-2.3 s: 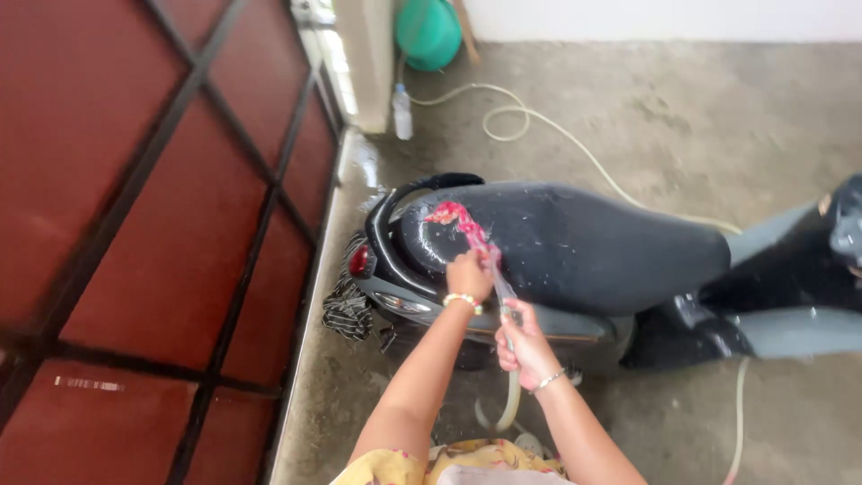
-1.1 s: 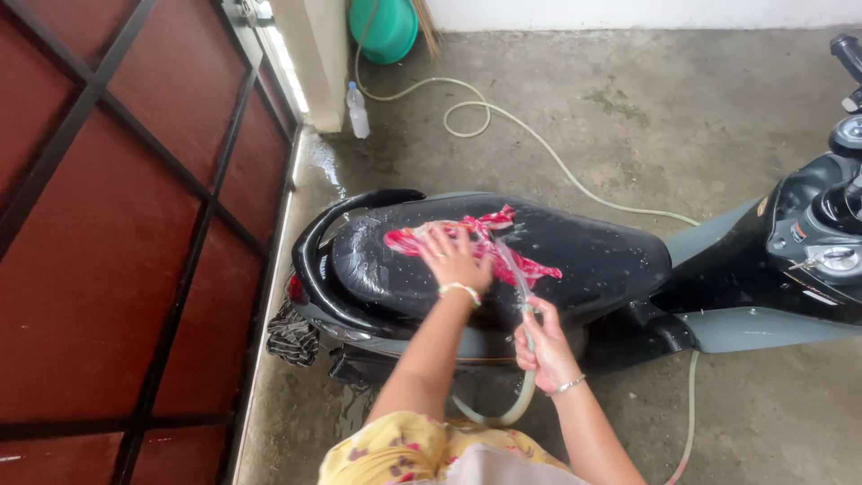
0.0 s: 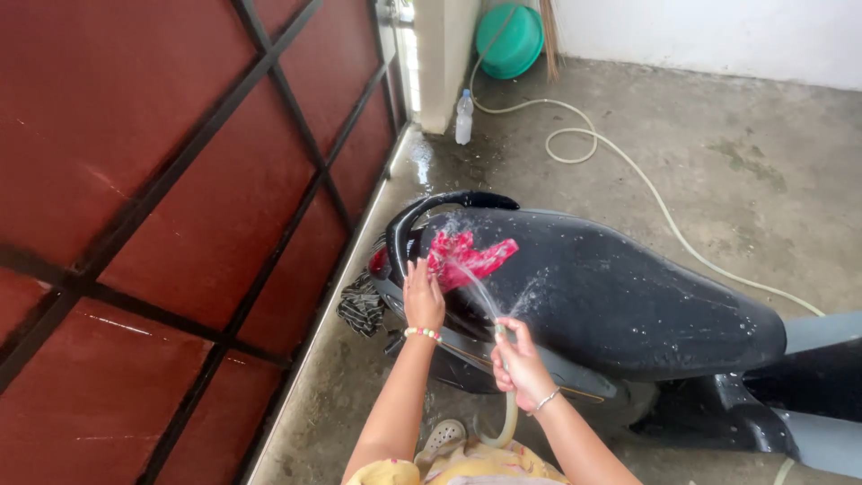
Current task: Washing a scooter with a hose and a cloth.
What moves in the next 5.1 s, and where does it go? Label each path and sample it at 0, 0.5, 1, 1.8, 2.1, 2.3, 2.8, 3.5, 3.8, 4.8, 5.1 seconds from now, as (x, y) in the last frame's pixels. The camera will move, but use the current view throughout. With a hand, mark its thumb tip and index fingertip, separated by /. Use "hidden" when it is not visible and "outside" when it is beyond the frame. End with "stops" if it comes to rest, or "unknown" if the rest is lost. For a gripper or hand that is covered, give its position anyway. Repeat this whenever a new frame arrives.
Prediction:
red and white patterned cloth: (461, 257) (518, 240) (547, 262) (504, 267) (500, 249) (509, 258) (502, 249) (512, 213) (537, 205) (555, 222) (564, 248)
pale garden hose: (509, 366) (559, 377) (574, 365) (535, 355) (564, 368) (563, 354) (461, 316) (421, 282) (436, 271) (455, 292) (453, 295)
left hand: (437, 273)/(428, 253) (536, 280)/(543, 252) (526, 268)/(531, 260) (534, 299)/(548, 277) (527, 268)/(530, 245) (536, 327)/(543, 331) (459, 343)/(458, 333) (406, 307)/(412, 300) (422, 296)/(424, 282) (446, 321)/(443, 306) (443, 325)/(441, 311)
right hand: (498, 333)/(496, 322) (565, 346)/(561, 332) (580, 333)/(577, 319) (538, 329)/(539, 307) (567, 340)/(566, 318) (569, 323)/(566, 304) (496, 278)/(501, 267) (544, 199)/(538, 193) (583, 176)/(582, 159) (563, 157)/(567, 153) (607, 189)/(617, 181)

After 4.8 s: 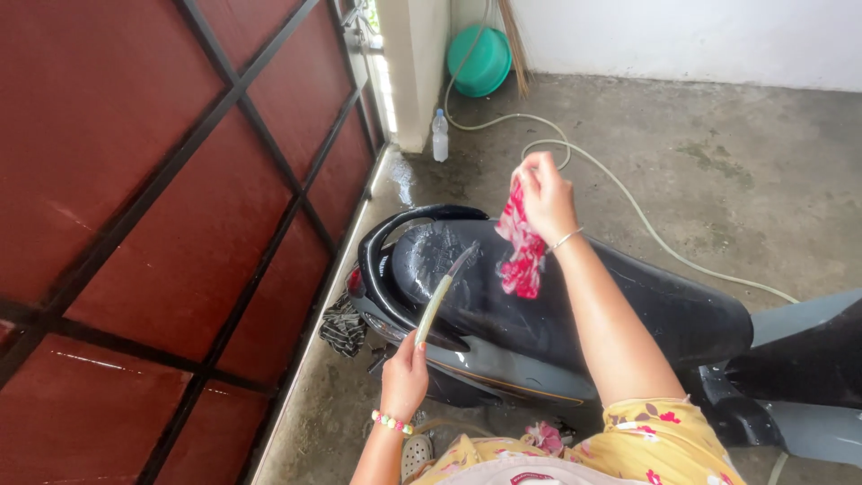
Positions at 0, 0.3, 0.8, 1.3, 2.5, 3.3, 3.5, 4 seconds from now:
red and white patterned cloth: (521, 237) (536, 261) (523, 287) (408, 248) (456, 206) (534, 131) (481, 124) (365, 236)
pale garden hose: (430, 314) (428, 317) (421, 327) (391, 328) (337, 315) (352, 327) (345, 321) (331, 321)
left hand: (421, 345)/(419, 330) (419, 349)/(417, 334) (411, 359)/(408, 343) (387, 363)/(384, 347) (336, 351)/(331, 338) (349, 362)/(342, 349) (343, 354)/(336, 341) (328, 354)/(322, 337)
right hand: (522, 173)/(527, 169) (571, 201)/(580, 193) (499, 313)/(532, 270) (400, 276)/(392, 253) (432, 215)/(431, 198) (557, 99)/(552, 101) (497, 99)/(500, 88) (361, 266)/(352, 245)

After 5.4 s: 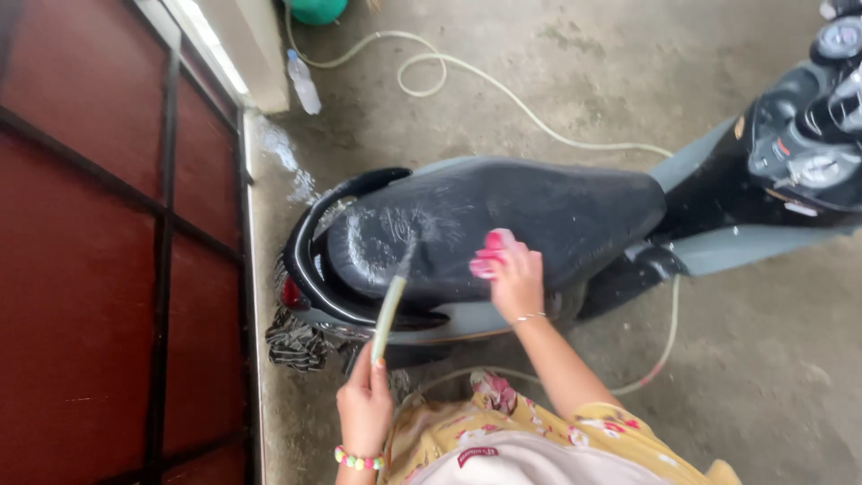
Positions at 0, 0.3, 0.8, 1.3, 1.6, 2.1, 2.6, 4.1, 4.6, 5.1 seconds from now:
red and white patterned cloth: (494, 253) (600, 230) (411, 259) (530, 203) (489, 174) (273, 256) (302, 200) (575, 202) (455, 251) (565, 214)
pale garden hose: (385, 321) (438, 323) (418, 336) (381, 328) (337, 311) (264, 309) (261, 331) (457, 269) (468, 264) (485, 289)
left hand: (376, 359)/(369, 338) (428, 361)/(421, 342) (430, 378)/(413, 364) (392, 365)/(379, 353) (343, 347)/(335, 336) (270, 346)/(264, 333) (264, 361)/(263, 352) (454, 303)/(445, 289) (461, 299)/(454, 283) (470, 318)/(466, 303)
right hand: (489, 270)/(484, 261) (574, 228)/(590, 221) (412, 294)/(403, 282) (522, 212)/(526, 208) (470, 175)/(475, 163) (270, 274)/(262, 269) (293, 212)/(295, 209) (581, 213)/(588, 191) (479, 267)/(479, 246) (566, 235)/(570, 229)

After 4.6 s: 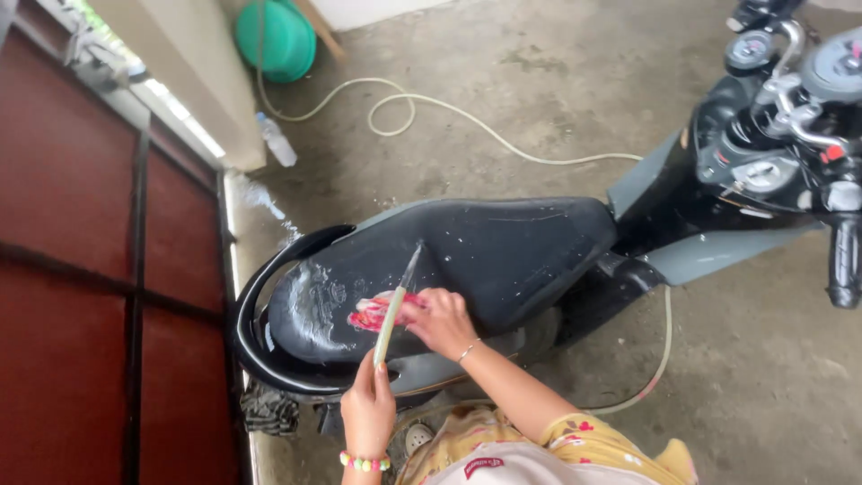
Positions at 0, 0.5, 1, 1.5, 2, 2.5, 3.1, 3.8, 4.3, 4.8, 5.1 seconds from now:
red and white patterned cloth: (382, 311) (502, 254) (496, 242) (533, 200) (495, 220) (474, 204) (357, 266) (518, 224) (336, 285) (450, 280) (538, 221)
pale garden hose: (388, 327) (416, 348) (470, 312) (474, 316) (425, 350) (356, 388) (344, 373) (381, 345) (334, 397) (403, 336) (429, 331)
left hand: (381, 366)/(376, 348) (399, 381)/(398, 364) (460, 350)/(453, 334) (483, 353)/(470, 341) (441, 388)/(425, 378) (371, 427)/(358, 414) (356, 412)/(343, 401) (388, 383)/(379, 369) (348, 436)/(336, 422) (406, 377)/(395, 361) (435, 368)/(422, 355)
right hand: (411, 324)/(405, 303) (505, 275)/(509, 269) (505, 265)/(510, 244) (497, 235)/(494, 233) (512, 230)/(511, 209) (433, 224)/(435, 219) (390, 309)/(371, 300) (515, 227)/(534, 209) (331, 310)/(321, 289) (491, 260)/(482, 245) (572, 221)/(576, 214)

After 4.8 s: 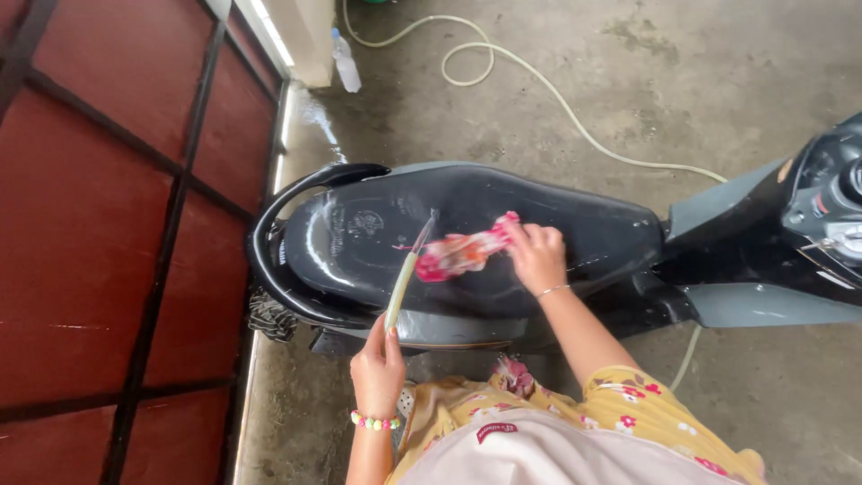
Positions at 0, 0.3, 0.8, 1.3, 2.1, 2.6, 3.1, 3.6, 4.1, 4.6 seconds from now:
red and white patterned cloth: (465, 251) (577, 218) (548, 184) (576, 211) (490, 243) (628, 236) (715, 320) outside outside outside
pale garden hose: (399, 291) (425, 294) (455, 284) (435, 285) (447, 295) (608, 298) (809, 275) outside outside (849, 378)
left hand: (389, 330)/(384, 312) (420, 332)/(412, 315) (453, 324)/(443, 307) (433, 324)/(425, 308) (433, 331)/(430, 314) (573, 330)/(575, 304) (749, 301)/(760, 275) (858, 352)/outside outside (778, 395)/(787, 367)
right hand: (513, 243)/(509, 225) (615, 228)/(622, 221) (560, 167)/(556, 161) (549, 160)/(552, 163) (500, 259)/(507, 244) (663, 224)/(642, 223) (753, 312)/(745, 308) outside outside outside

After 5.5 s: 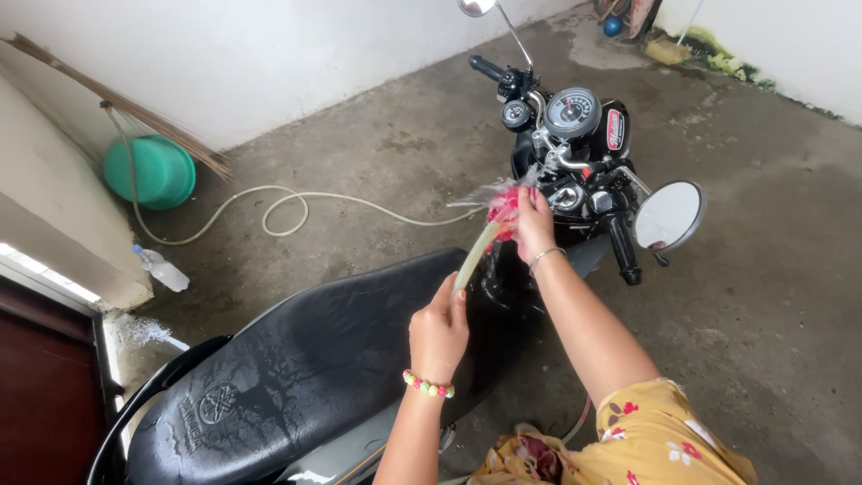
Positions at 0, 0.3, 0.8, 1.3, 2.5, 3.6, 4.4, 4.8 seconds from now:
red and white patterned cloth: (508, 210) (548, 211) (644, 209) (667, 140) (675, 125) (669, 126) (415, 75) (385, 75)
pale garden hose: (474, 256) (497, 226) (525, 209) (544, 145) (581, 165) (478, 165) (414, 126) (401, 123)
scooter handlebar with gauges and mirrors: (552, 143) (552, 143) (547, 143) (529, 135) (542, 127) (535, 134) (537, 116) (537, 116)
left hand: (461, 291)/(457, 272) (483, 263)/(478, 244) (514, 241)/(510, 227) (540, 176)/(529, 162) (578, 185)/(568, 179) (480, 194)/(469, 183) (426, 155)/(412, 146) (413, 151)/(397, 142)
right hand: (523, 189)/(513, 190) (560, 204)/(563, 199) (643, 214)/(646, 213) (665, 145)/(676, 138) (673, 127)/(685, 126) (675, 126)/(686, 129) (411, 69)/(413, 63) (385, 89)/(376, 79)

